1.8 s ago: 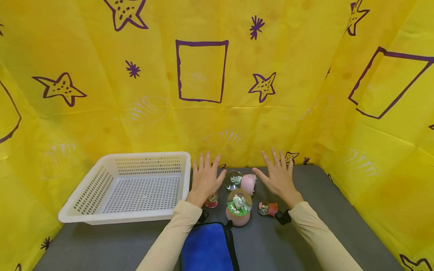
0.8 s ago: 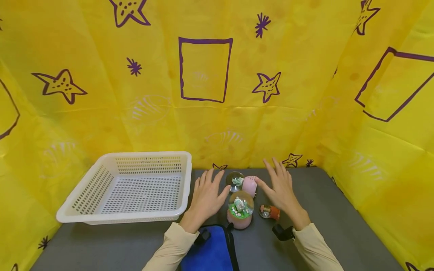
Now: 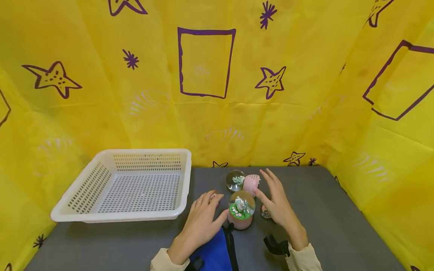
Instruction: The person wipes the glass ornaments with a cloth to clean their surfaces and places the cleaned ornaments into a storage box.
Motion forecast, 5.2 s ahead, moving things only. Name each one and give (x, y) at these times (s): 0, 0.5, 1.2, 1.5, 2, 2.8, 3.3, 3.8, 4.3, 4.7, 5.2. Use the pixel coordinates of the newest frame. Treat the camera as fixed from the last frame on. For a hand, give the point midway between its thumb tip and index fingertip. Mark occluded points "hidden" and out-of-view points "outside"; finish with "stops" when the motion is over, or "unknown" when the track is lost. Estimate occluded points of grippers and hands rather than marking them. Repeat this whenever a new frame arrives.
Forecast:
blue cloth with black trim: (216, 253) (216, 253) (216, 253) (209, 243) (216, 245) (213, 241) (209, 227) (205, 219) (208, 203) (206, 199) (215, 205)
left hand: (223, 205) (232, 236) (224, 264) (227, 263) (214, 266) (215, 241) (208, 216) (203, 209) (202, 193) (201, 191) (217, 203)
right hand: (256, 181) (249, 191) (239, 202) (238, 205) (236, 208) (237, 208) (233, 213) (234, 213) (238, 209) (240, 205) (233, 208)

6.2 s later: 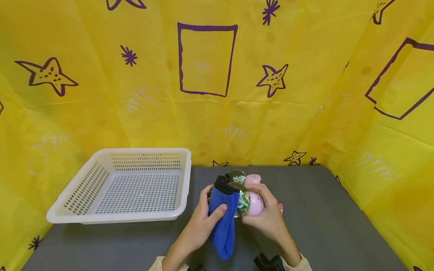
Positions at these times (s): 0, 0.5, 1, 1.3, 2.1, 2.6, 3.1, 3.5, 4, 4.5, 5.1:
blue cloth with black trim: (224, 215) (220, 214) (218, 213) (219, 213) (221, 215) (209, 215) (222, 208) (220, 212) (206, 216) (217, 215) (221, 207)
large snow globe with pale pink base and white figurine on green grass: (246, 203) (244, 198) (245, 202) (246, 203) (244, 205) (238, 209) (242, 204) (240, 207) (236, 210) (242, 202) (240, 202)
left hand: (219, 196) (215, 193) (213, 193) (216, 194) (219, 195) (207, 189) (225, 202) (221, 201) (207, 192) (214, 192) (223, 201)

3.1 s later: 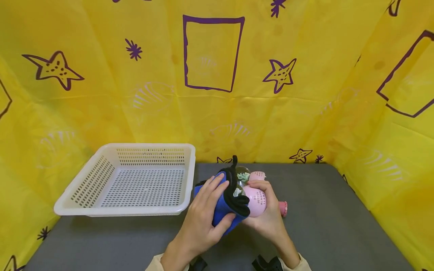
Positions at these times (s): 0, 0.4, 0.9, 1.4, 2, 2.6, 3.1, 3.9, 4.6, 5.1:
blue cloth with black trim: (226, 205) (224, 209) (210, 212) (221, 212) (225, 205) (221, 210) (208, 214) (216, 212) (216, 209) (217, 208)
large snow globe with pale pink base and white figurine on green grass: (246, 201) (244, 205) (241, 208) (246, 200) (244, 199) (239, 205) (239, 206) (241, 202) (237, 204) (243, 200)
left hand: (229, 199) (225, 199) (211, 188) (218, 189) (227, 198) (221, 194) (208, 189) (220, 202) (217, 199) (217, 189)
right hand: (241, 202) (240, 206) (241, 207) (245, 199) (238, 201) (236, 205) (240, 206) (239, 207) (236, 192) (244, 188)

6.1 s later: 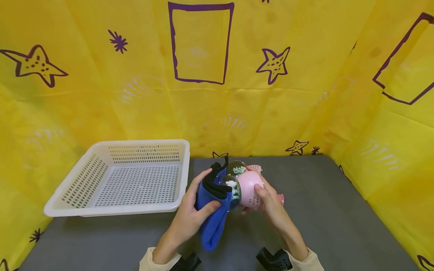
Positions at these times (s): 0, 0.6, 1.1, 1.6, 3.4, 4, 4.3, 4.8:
blue cloth with black trim: (214, 205) (216, 209) (213, 211) (208, 218) hidden (201, 219) (203, 213) (204, 212)
large snow globe with pale pink base and white figurine on green grass: (241, 190) (238, 194) (238, 197) (236, 204) (234, 203) (235, 199) (234, 199) (233, 202)
left hand: (214, 188) (221, 195) (218, 195) (213, 190) unknown
right hand: (246, 178) (243, 183) (241, 188) (239, 199) (238, 195) (238, 189) (235, 191) (234, 199)

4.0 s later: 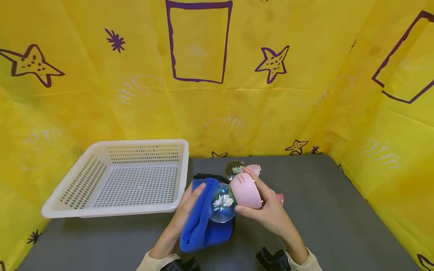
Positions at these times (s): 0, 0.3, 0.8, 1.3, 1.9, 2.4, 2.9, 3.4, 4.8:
blue cloth with black trim: (201, 218) (202, 213) (204, 212) (208, 215) (198, 223) (213, 210) (214, 203) (212, 205) (206, 207)
large snow globe with pale pink base and white figurine on green grass: (235, 198) (234, 198) (233, 202) (233, 203) (232, 199) (238, 186) (237, 188) (238, 190) (235, 196)
left hand: (203, 186) (203, 184) (208, 187) (217, 194) (203, 185) (213, 186) (217, 194) (211, 189) (205, 188)
right hand: (238, 189) (235, 191) (234, 198) (231, 202) (238, 197) (242, 186) (240, 188) (239, 188) (236, 190)

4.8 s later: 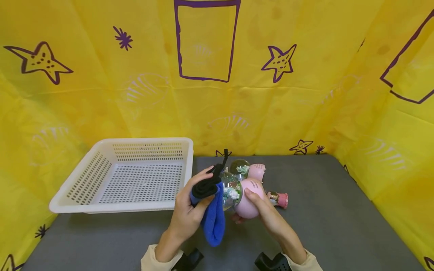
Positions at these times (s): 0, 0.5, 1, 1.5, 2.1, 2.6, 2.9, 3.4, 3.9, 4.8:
blue cloth with black trim: (212, 205) (218, 205) (216, 205) (214, 214) (208, 223) (210, 219) (208, 215) stops
large snow globe with pale pink base and white figurine on green grass: (240, 195) (242, 193) (237, 192) (238, 204) (242, 214) (245, 196) (241, 192) (241, 193) (239, 198) (232, 203)
left hand: (211, 186) (223, 195) (222, 190) (224, 194) (221, 194) (211, 185) (208, 183) (210, 182) (214, 184) (215, 189)
right hand: (241, 189) (244, 188) (238, 193) (234, 203) (243, 209) (249, 193) (246, 190) (240, 195) (230, 198) (224, 204)

